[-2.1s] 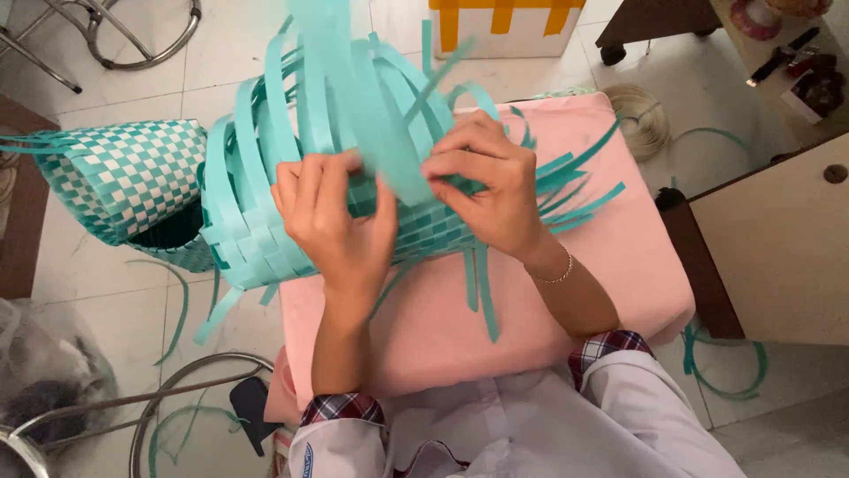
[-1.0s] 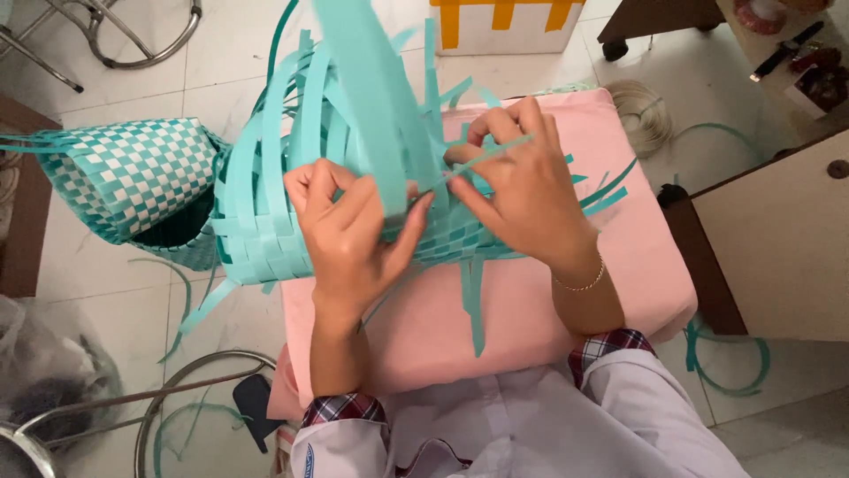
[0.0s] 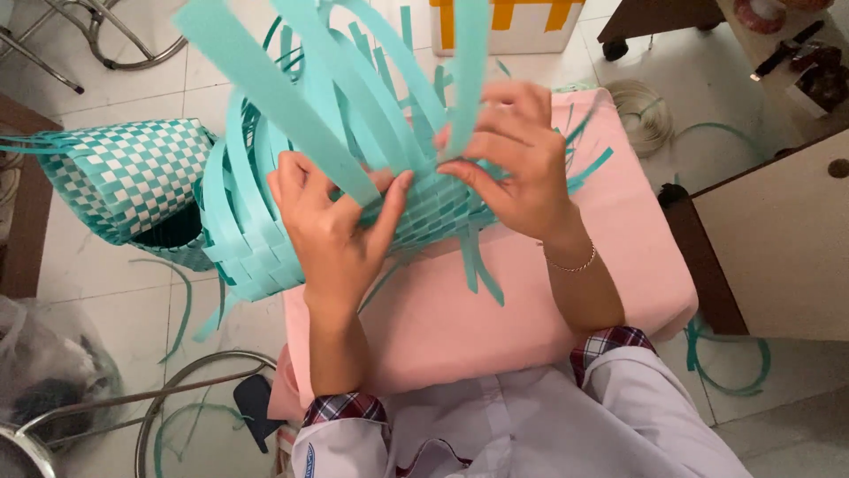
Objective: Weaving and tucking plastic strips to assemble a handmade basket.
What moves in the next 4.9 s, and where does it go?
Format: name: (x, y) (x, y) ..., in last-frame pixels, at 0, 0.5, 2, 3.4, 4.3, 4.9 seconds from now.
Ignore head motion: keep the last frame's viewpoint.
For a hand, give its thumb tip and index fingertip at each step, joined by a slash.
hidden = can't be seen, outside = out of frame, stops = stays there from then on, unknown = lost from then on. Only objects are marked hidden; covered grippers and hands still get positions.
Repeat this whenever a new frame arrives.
partly woven teal plastic basket: (369, 175) (375, 177) (452, 148) (432, 196) stops
left hand: (405, 170)/(356, 226) (404, 154)/(368, 203) (447, 173)/(404, 131) (530, 234)/(528, 203) (510, 206)/(524, 209) (524, 223)/(527, 207)
right hand: (434, 162)/(469, 163) (473, 136)/(457, 146) (569, 78)/(584, 75) (563, 227)/(567, 204) (546, 215)/(543, 211) (570, 226)/(577, 199)

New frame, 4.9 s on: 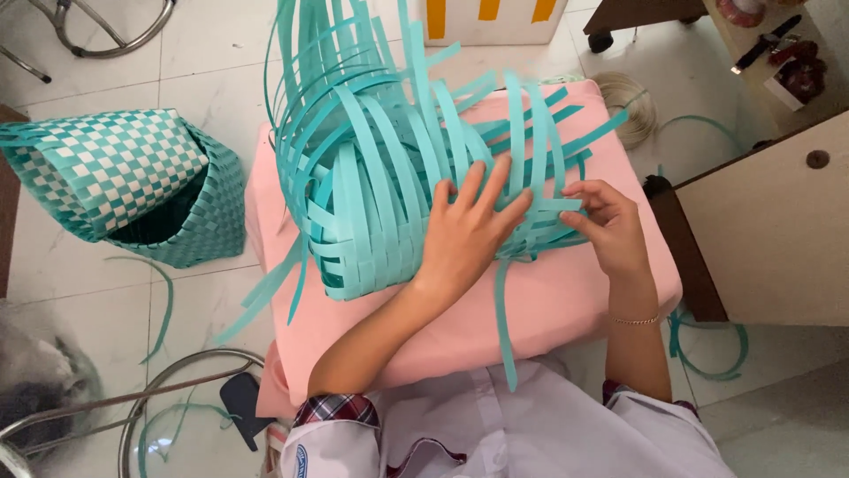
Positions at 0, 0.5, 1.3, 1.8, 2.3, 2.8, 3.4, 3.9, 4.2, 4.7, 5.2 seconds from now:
partly woven teal plastic basket: (418, 183) (419, 182) (422, 169) (419, 158) (417, 159) (418, 158) (418, 158) (416, 165) stops
left hand: (516, 213)/(520, 197) (520, 194)/(548, 178) (367, 292)/(342, 188) (391, 249)/(343, 201) (395, 245)/(345, 190) (288, 269)/(300, 199) (391, 238)/(339, 189) (374, 227)/(340, 203) (382, 228)/(344, 206) (384, 235)/(338, 206) (388, 246)/(336, 206)
right hand: (561, 216)/(568, 189) (485, 250)/(535, 194) (503, 234)/(548, 172) (507, 233)/(553, 172) (507, 231)/(556, 177) (506, 235)/(557, 178) (507, 234)/(556, 180) stops

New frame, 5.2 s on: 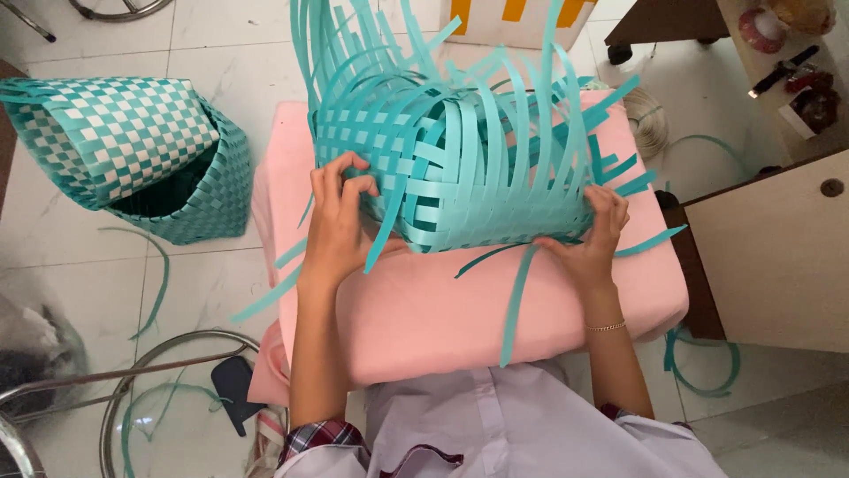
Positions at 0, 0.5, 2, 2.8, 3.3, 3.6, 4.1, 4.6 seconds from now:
partly woven teal plastic basket: (451, 159) (451, 163) (453, 175) (450, 174) (450, 180) (450, 171) (449, 172) (452, 163)
left hand: (420, 240)/(372, 194) (416, 243)/(368, 190) (398, 238)/(369, 199) (382, 221)/(370, 192) (377, 206)/(372, 200) (358, 198)/(373, 186) (382, 218)/(401, 191) (383, 263)/(394, 234)

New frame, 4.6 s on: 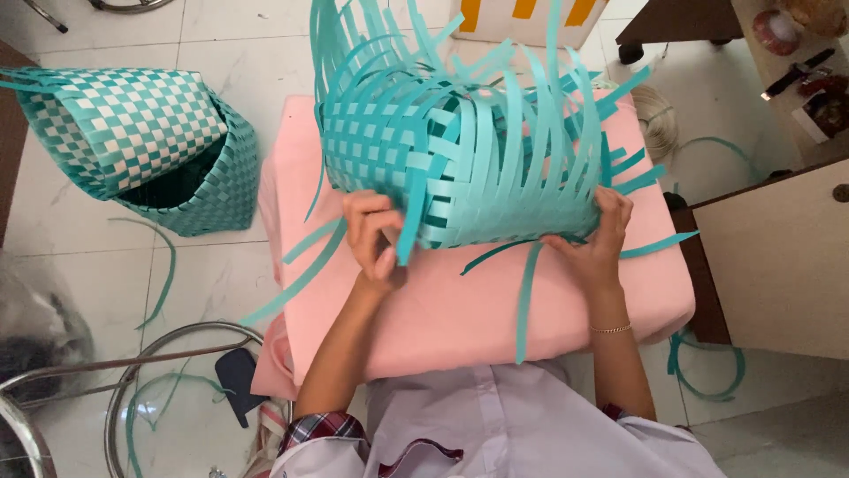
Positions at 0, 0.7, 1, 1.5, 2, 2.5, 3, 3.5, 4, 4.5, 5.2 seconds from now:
left hand: (391, 257)/(402, 228) (453, 252)/(446, 192) (452, 253)/(447, 190) (449, 246)/(429, 235) (441, 245)/(437, 206) (446, 255)/(439, 220) (464, 274)/(446, 210) (454, 248)/(447, 194) (467, 241)/(464, 189) (473, 227)/(463, 189) (453, 225)/(455, 182)
right hand: (542, 238)/(589, 192) (540, 237)/(588, 192) (539, 237)/(587, 192) (541, 237)/(586, 190) (541, 236)/(588, 190) (542, 237)/(587, 191) (541, 238)/(587, 190) (542, 237)/(587, 189) (546, 233)/(605, 193) (545, 232)/(609, 201) (549, 225)/(597, 201)

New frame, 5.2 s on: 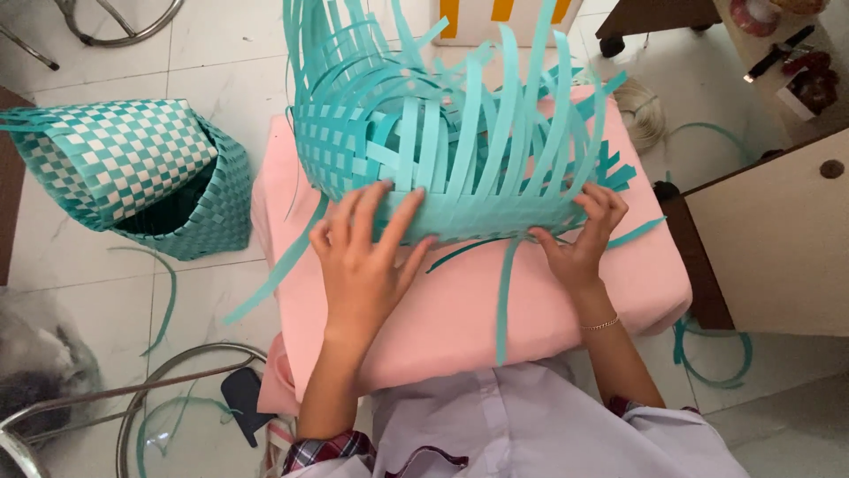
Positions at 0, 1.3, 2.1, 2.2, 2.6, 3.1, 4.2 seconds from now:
partly woven teal plastic basket: (440, 162) (455, 158) stops
left hand: (429, 234)/(423, 192) (505, 221)/(519, 199) (496, 222)/(512, 179) (494, 224)/(512, 182) (412, 189)/(427, 148) (395, 164)/(406, 146) (362, 171)/(367, 164)

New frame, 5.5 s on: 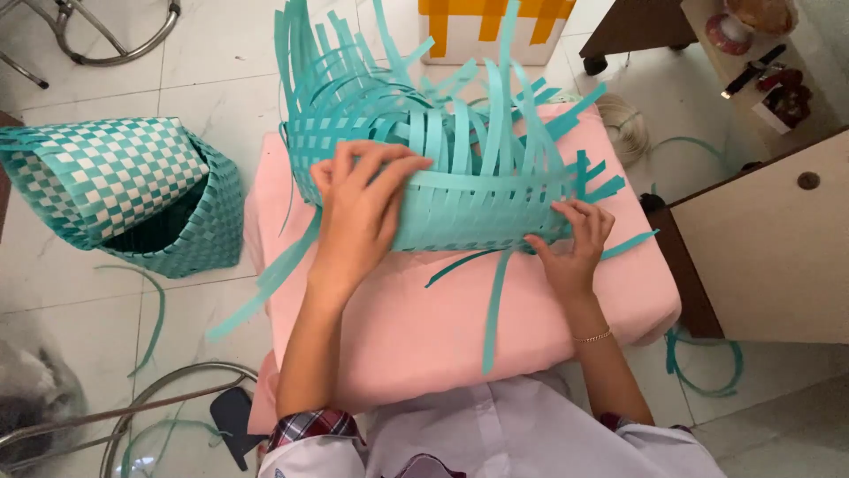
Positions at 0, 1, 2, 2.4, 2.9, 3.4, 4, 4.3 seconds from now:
partly woven teal plastic basket: (431, 173) (434, 174) (432, 169) (444, 164) stops
left hand: (400, 177)/(429, 164) (409, 191)/(404, 192) (406, 187)/(390, 186) (393, 171)/(370, 180) (383, 156)/(362, 177) (401, 177)/(384, 180) (400, 185)/(389, 135) (399, 181)/(407, 172)
right hand: (525, 232)/(553, 205) (522, 232)/(563, 207) (431, 220)/(440, 217) (422, 173)/(428, 175) (416, 183)/(435, 176) (414, 172)/(429, 160) (446, 156)/(437, 160) (462, 150)/(458, 149)

